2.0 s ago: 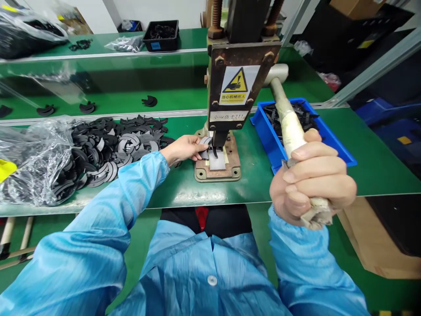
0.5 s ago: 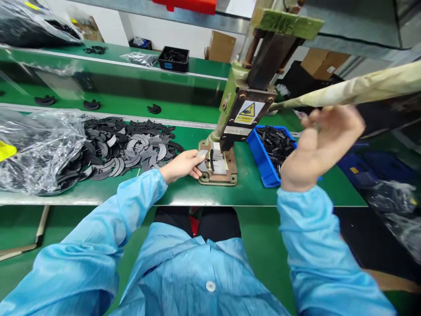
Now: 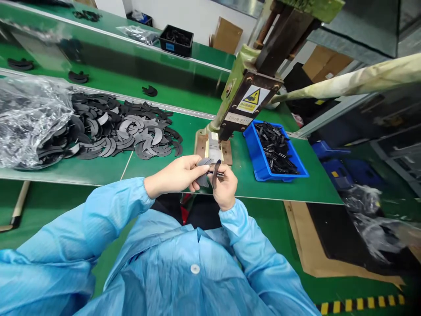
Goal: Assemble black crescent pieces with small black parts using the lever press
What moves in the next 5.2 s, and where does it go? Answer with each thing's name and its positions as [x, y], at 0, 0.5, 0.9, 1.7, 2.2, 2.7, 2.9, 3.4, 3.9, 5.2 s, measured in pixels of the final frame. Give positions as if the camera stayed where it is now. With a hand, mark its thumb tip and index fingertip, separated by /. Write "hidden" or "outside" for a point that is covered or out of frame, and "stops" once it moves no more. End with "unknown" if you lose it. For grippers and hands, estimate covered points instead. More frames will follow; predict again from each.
black and gray crescent assembly: [209, 172] [208, 171] [212, 175] [213, 99] stops
small black plastic part: hidden hidden hidden hidden hidden hidden hidden [294, 153] [222, 178] [213, 163]
left hand: [216, 168]/[203, 172] [211, 165]/[198, 167] [213, 171]/[200, 170] [198, 112]/[194, 110] [196, 161]/[194, 157] [195, 171]/[192, 169] [196, 169]/[194, 170] [194, 167]/[194, 167] [213, 183]/[216, 174] [216, 159]/[211, 157]
right hand: [207, 173]/[210, 172] [211, 177]/[208, 172] [210, 182]/[208, 180] [237, 177]/[234, 173] [247, 177]/[245, 173] [286, 160]/[288, 156] [283, 158]/[283, 154] [291, 157]/[292, 153] [225, 184]/[233, 175] [269, 160]/[279, 145]

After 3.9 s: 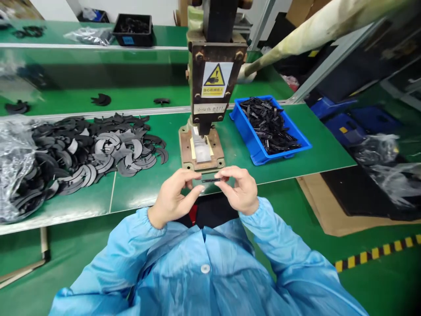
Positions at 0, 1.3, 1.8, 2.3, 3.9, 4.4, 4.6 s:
tape-wrapped press lever: [316, 32] [316, 32] [335, 65] [322, 86] [262, 121] stops
small black plastic part: [210, 179] [198, 164] [201, 142] stops
black crescent piece: hidden hidden hidden hidden [141, 140] [183, 143] [183, 139]
left hand: [201, 187]/[201, 177] [199, 160]/[195, 157] [196, 143]/[197, 144] [198, 143]/[199, 144] [147, 143]/[139, 136] [183, 145]/[177, 148] [187, 135]/[178, 141]
right hand: [216, 184]/[221, 173] [252, 151]/[259, 130] unknown

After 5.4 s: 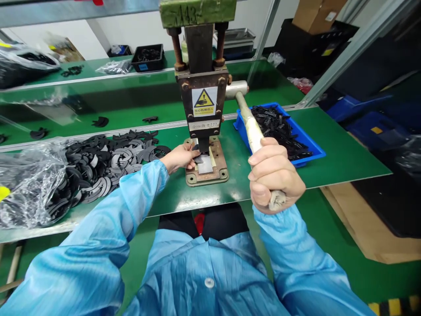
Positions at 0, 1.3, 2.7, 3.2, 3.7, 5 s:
tape-wrapped press lever: [255, 136] hidden [255, 134] [256, 136] hidden [310, 40]
black crescent piece: [197, 156] [202, 156] [202, 156] [202, 156] [198, 153] [189, 188]
black crescent piece: hidden [150, 142] [191, 150] [192, 151] [191, 153] [189, 183]
left hand: [205, 152]/[198, 153] [151, 146]/[149, 146] [198, 151]/[189, 154] [200, 152]/[189, 155] [198, 151]/[189, 157] [191, 190]/[184, 199]

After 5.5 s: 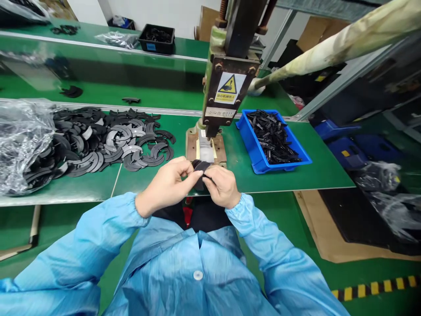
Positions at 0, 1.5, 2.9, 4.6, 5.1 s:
tape-wrapped press lever: [339, 47] [339, 47] [339, 47] hidden [268, 131]
black crescent piece: [201, 170] [163, 95] stops
small black plastic part: hidden hidden [210, 182] [207, 145] [205, 144]
left hand: [201, 172]/[188, 180] [189, 138]/[188, 134] [197, 185]/[198, 176] [203, 145]/[204, 146] [195, 143]/[198, 141]
right hand: [204, 180]/[202, 178] [234, 168]/[232, 163] [222, 186]/[224, 173] unknown

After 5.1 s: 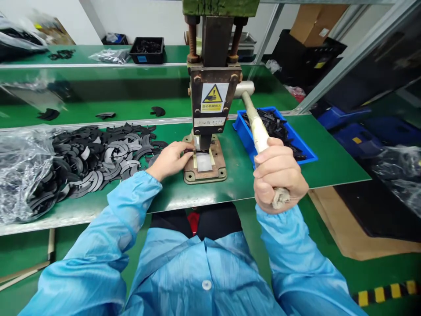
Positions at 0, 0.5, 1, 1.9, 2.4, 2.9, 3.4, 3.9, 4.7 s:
black crescent piece: hidden hidden [163, 159] [195, 152] [198, 154] [202, 154] stops
black crescent piece: hidden hidden hidden hidden hidden [164, 143] [169, 144] [173, 141] [192, 147]
left hand: [190, 153]/[193, 150] [158, 162]/[152, 158] [163, 157]/[162, 157] [202, 147]/[193, 149] [205, 149]/[197, 149] [162, 143]/[163, 139] [168, 150]/[165, 143] [178, 136]/[173, 142] [199, 150]/[188, 150]

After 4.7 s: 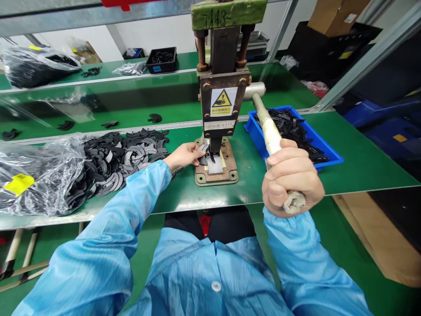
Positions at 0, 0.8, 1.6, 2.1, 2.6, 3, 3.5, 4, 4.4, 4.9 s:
tape-wrapped press lever: [272, 137] [331, 42] stops
small black plastic part: [214, 154] [206, 161] [214, 190] hidden hidden hidden hidden hidden hidden hidden
black crescent piece: [212, 156] [205, 163] [203, 192] [198, 197] [183, 155] [186, 113] stops
black crescent piece: [203, 150] [195, 163] [196, 189] [199, 198] [182, 153] hidden hidden hidden hidden hidden
left hand: [209, 153]/[199, 153] [202, 159]/[192, 164] [203, 184]/[193, 189] [206, 190]/[191, 196] [189, 148]/[184, 155] [191, 121]/[188, 121] [192, 172]/[189, 174] [193, 187]/[190, 188] stops
right hand: [268, 185]/[271, 186] [267, 130]/[290, 106] [208, 195]/[206, 192] [206, 201]/[205, 200] [236, 181]/[233, 171] [243, 181]/[241, 175] [254, 183]/[243, 179] [306, 144]/[311, 138] [298, 140]/[306, 133] [298, 149]/[305, 141]

